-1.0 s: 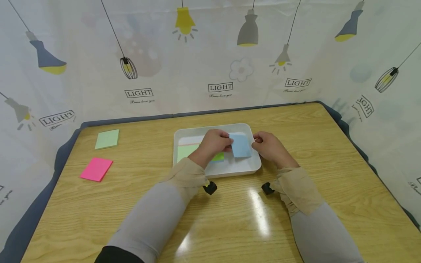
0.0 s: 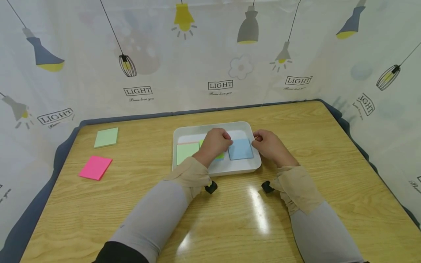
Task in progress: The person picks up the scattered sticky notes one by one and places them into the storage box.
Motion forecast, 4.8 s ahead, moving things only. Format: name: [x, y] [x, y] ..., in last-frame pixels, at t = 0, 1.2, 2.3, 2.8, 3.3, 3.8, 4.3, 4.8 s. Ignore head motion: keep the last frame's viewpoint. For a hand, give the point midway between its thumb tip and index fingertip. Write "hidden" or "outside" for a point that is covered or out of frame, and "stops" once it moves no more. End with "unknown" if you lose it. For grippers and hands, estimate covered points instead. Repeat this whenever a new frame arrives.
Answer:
left hand: [231, 142] [177, 123] [110, 140] [106, 155] [104, 163] [108, 164] [104, 159] [105, 152]

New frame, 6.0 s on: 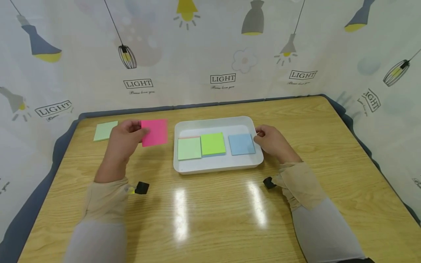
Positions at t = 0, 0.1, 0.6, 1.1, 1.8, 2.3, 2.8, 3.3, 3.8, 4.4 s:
pink sticky note pad: [155, 132] [161, 131] [189, 130] [211, 129] [240, 140] [243, 142] [243, 143] [244, 144] stops
left hand: [151, 126] [158, 126] [183, 124] [205, 122] [232, 133] [234, 135] [233, 134] [233, 135] [233, 131] [196, 113]

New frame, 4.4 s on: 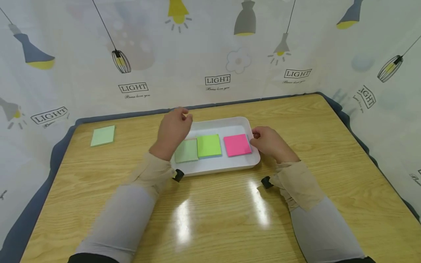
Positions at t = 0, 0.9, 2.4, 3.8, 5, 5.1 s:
pale green sticky note pad: [103, 136] hidden [103, 140] [128, 127] [206, 129] [210, 131]
left hand: [191, 115] [116, 122] [105, 138] [125, 123] [198, 128] [203, 130]

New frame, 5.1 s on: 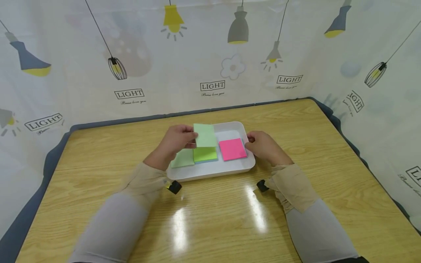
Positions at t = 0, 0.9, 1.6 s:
pale green sticky note pad: [205, 135] [230, 144] [233, 148]
left hand: [198, 134] [222, 142] [223, 145]

